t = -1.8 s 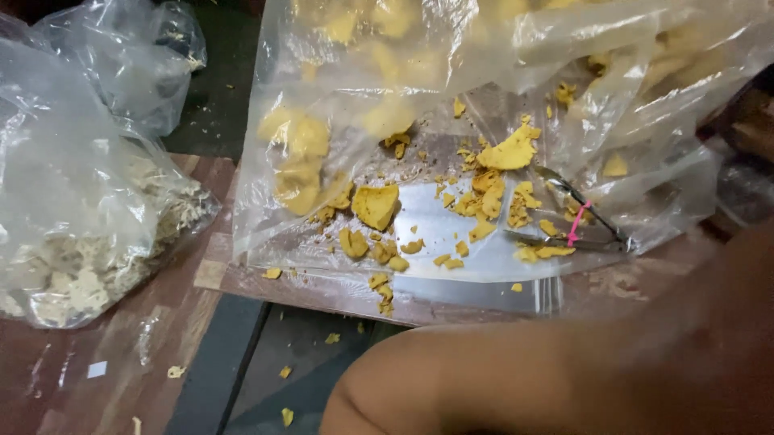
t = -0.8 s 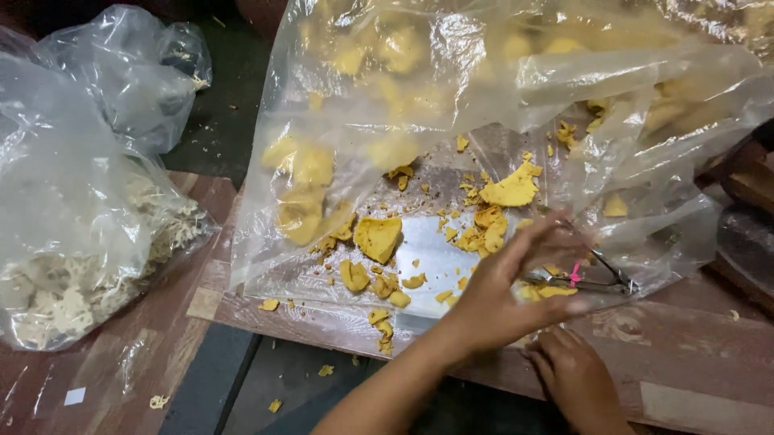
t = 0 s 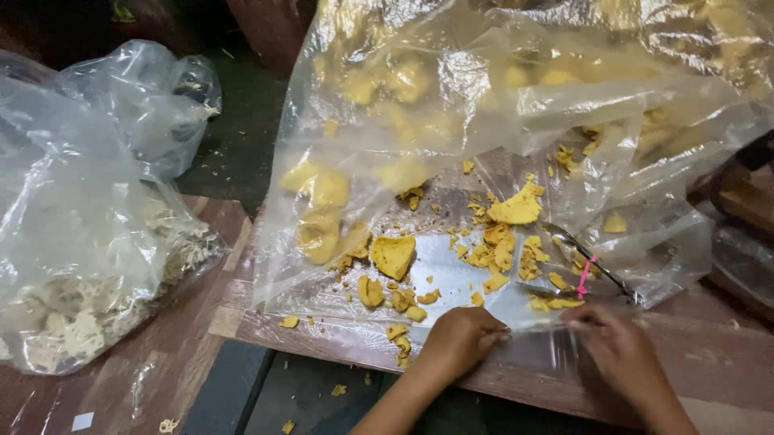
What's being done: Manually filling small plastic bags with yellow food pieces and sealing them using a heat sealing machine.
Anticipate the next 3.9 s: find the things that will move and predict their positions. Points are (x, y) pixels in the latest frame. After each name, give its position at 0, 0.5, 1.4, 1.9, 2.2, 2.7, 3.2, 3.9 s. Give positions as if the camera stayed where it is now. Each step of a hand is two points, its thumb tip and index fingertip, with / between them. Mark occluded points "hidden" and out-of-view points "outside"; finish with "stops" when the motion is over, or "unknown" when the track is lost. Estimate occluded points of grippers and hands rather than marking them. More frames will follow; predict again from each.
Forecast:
metal tongs with pink band: (585, 275) (585, 275) (577, 271) (553, 251) (437, 250) (488, 243) (523, 243) (560, 200)
small clear plastic bag: (530, 331) (517, 300) (466, 307) (400, 304) (381, 295) (414, 292) (449, 273) (466, 259)
triangular yellow chip: (393, 256) (393, 256) (393, 256) (393, 256) (394, 249) (415, 266) hidden hidden
left hand: (497, 337)/(501, 333) (452, 275)/(459, 302) (465, 294)/(470, 278) (389, 270)/(390, 257) (351, 267)/(350, 259) (402, 255)/(403, 242) (448, 251)/(454, 221) (463, 224)/(466, 214)
right hand: (579, 328)/(572, 324) (583, 284)/(585, 275) (558, 307)/(588, 250) (534, 283)/(551, 242) (437, 281)/(454, 261) (492, 275)/(498, 267) (516, 294)/(524, 264) (550, 248)/(557, 223)

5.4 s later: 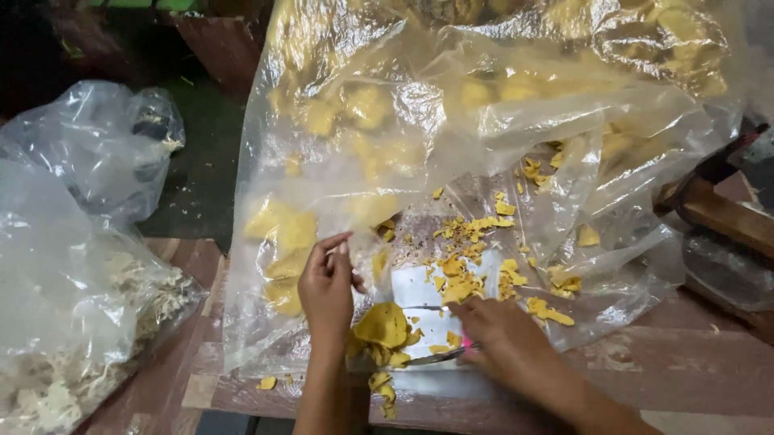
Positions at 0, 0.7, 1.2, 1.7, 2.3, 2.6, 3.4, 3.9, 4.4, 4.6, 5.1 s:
metal tongs with pink band: (445, 343) (561, 284) (554, 276) (482, 245) (442, 218) (559, 241) (627, 277) (540, 292) (541, 226) (422, 305) (445, 232)
small clear plastic bag: (375, 304) (426, 297) (462, 286) (388, 311) (394, 309) (444, 297) (493, 278) (470, 283) (406, 266) (362, 315) (424, 332)
broad yellow chip: hidden (498, 243) (476, 259) (409, 274) (412, 280) (445, 286) hidden hidden hidden hidden hidden
flat squarish yellow chip: (373, 209) (373, 209) (373, 209) (373, 209) (409, 219) (502, 215) (502, 259) (472, 261) (406, 261) (358, 305) (418, 315)
left hand: (345, 251)/(351, 238) (416, 258)/(419, 234) (455, 244)/(461, 217) (366, 278)/(372, 266) (370, 288)/(380, 278) (415, 266)/(429, 254) (469, 232)/(481, 214) (454, 240)/(460, 212) (420, 290)/(381, 245) (359, 319)/(351, 297) (404, 339)/(416, 313)
right hand: (462, 350)/(452, 299) (567, 305)/(551, 276) (582, 297)/(568, 269) (495, 264)/(506, 253) (454, 214)/(449, 229) (576, 257)/(566, 237) (650, 305)/(646, 256) (574, 317)/(575, 278) (539, 261)/(539, 225) (424, 313)/(418, 300) (446, 237)/(452, 227)

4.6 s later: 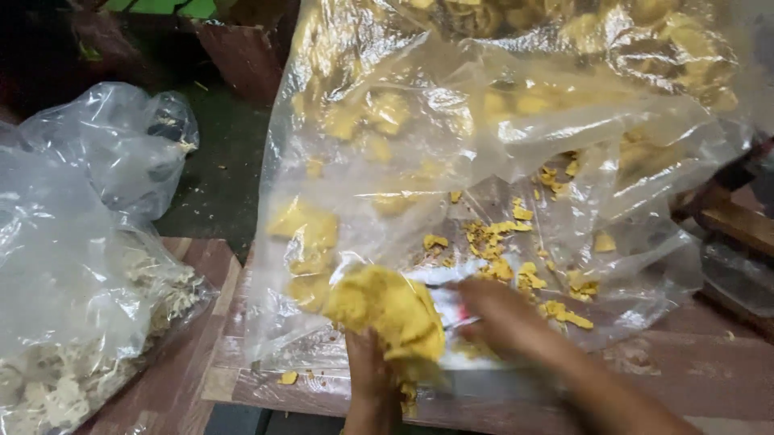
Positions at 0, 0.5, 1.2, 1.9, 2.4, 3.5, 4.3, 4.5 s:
metal tongs with pink band: (452, 307) (473, 238) (542, 215) (578, 292) (582, 292) (566, 293) (573, 283) (577, 288)
small clear plastic bag: (389, 317) (453, 334) (448, 322) (454, 347) (487, 331) (495, 331) (549, 364) (572, 378)
flat squarish yellow chip: (385, 307) (444, 317) (453, 302) hidden hidden hidden hidden hidden
left hand: (387, 320)/(378, 299) (435, 340)/(443, 316) (438, 294)/(442, 294) (463, 324)/(449, 334) (479, 346)/(465, 301) (490, 363)/(487, 288) (544, 353)/(525, 302) (568, 345)/(543, 308)
right hand: (455, 315)/(448, 302) (474, 242)/(478, 233) (560, 222)/(549, 208) (634, 282)/(586, 264) (613, 296)/(581, 281) (601, 304)/(570, 273) (580, 348)/(568, 322) (595, 343)/(581, 328)

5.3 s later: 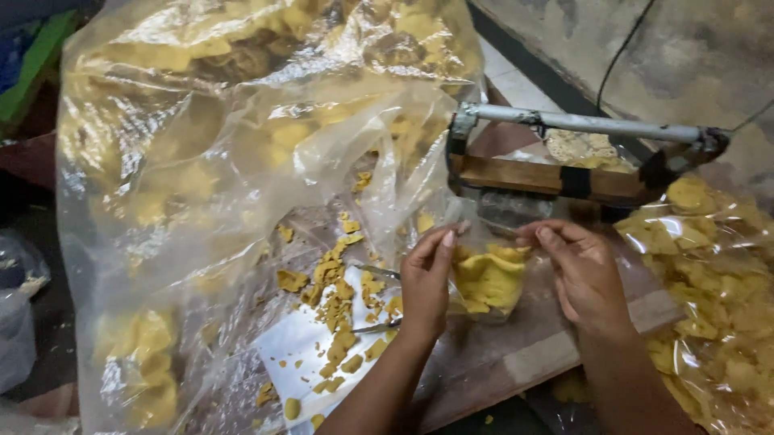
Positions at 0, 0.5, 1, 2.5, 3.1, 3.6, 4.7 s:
small clear plastic bag: (489, 273) (517, 254) (511, 239) (536, 194) (488, 268) (532, 194) (529, 194)
left hand: (455, 235)/(466, 223) (483, 209)/(494, 200) (484, 222)/(492, 207) (498, 154)/(501, 149) (455, 224)/(457, 227) (495, 145)/(500, 147) (491, 135)/(498, 138)
right hand: (540, 227)/(527, 223) (574, 214)/(564, 206) (556, 225)/(555, 196) (608, 159)/(611, 156) (546, 233)/(543, 231) (608, 155)/(609, 153) (602, 146)/(602, 146)

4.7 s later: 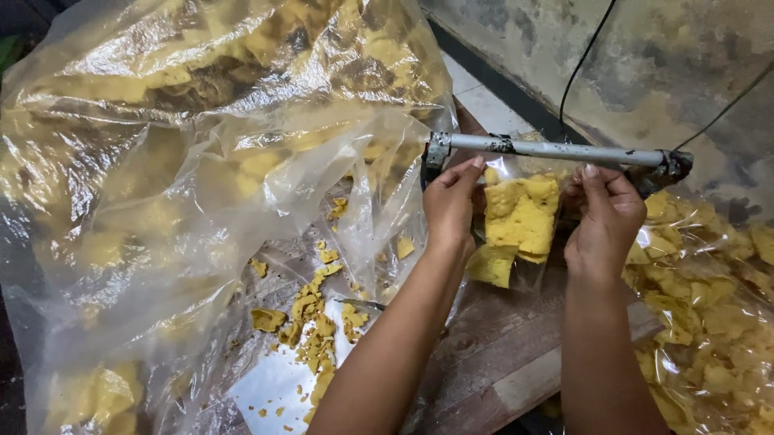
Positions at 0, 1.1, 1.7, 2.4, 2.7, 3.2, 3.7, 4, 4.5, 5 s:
small clear plastic bag: (518, 222) (435, 347) (439, 404) hidden hidden hidden hidden hidden hidden hidden
small clear plastic bag: hidden hidden hidden hidden (369, 434) outside (378, 402) (365, 396) (353, 430) (341, 429)
left hand: (475, 163)/(483, 164) (396, 322)/(403, 316) (414, 387)/(412, 366) (361, 406)/(360, 383) (354, 428)/(356, 415) outside/(374, 429) outside/(346, 427) (301, 404)/(305, 419) (349, 411)/(336, 427) outside/(319, 425)
right hand: (590, 171)/(589, 171) (504, 297)/(505, 302) (441, 409)/(448, 355) (465, 369)/(456, 365) (393, 429)/(389, 419) (392, 425)/(394, 422) (428, 367)/(422, 364) (427, 354)/(423, 349) outside/(356, 408) outside/(366, 416)

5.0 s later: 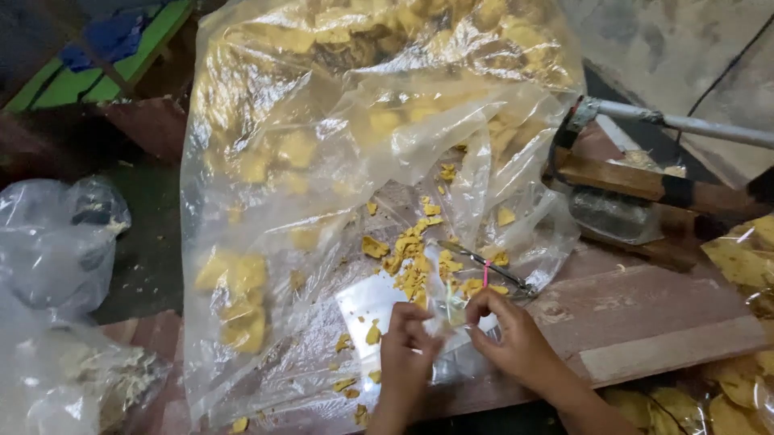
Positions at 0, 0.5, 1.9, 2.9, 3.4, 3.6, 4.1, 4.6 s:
metal tongs with pink band: (485, 274) (471, 279) (459, 270) hidden hidden hidden (426, 183) (451, 234)
small clear plastic bag: (445, 324) (416, 335) (394, 319) (379, 346) (381, 343) (382, 342) (385, 338) (370, 342)
left hand: (453, 340)/(429, 315) (400, 335)/(403, 318) (383, 316)/(380, 303) (368, 343)/(366, 332) unknown
right hand: (469, 338)/(469, 319) (470, 314)/(476, 255) (451, 302)/(469, 254) (297, 278)/(306, 256) (304, 236)/(322, 214) (307, 217)/(330, 196) (429, 196)/(444, 160) (460, 263)/(464, 220)

